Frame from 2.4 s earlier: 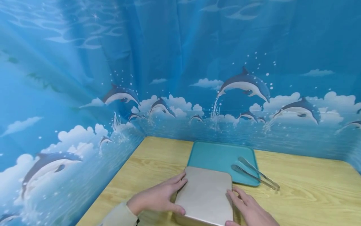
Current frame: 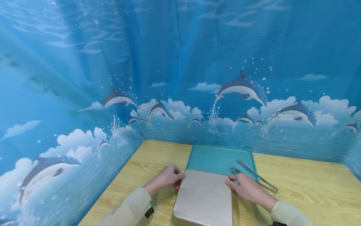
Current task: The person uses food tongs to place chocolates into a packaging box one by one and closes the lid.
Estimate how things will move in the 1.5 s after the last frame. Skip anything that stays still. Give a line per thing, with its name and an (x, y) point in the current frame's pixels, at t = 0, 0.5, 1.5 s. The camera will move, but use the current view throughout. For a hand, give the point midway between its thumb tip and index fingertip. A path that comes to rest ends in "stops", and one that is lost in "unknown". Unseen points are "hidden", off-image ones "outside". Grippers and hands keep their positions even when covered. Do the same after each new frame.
square rose-gold tin box with lid: (204, 198) (210, 199) (213, 201)
left hand: (184, 180) (188, 181) (218, 161)

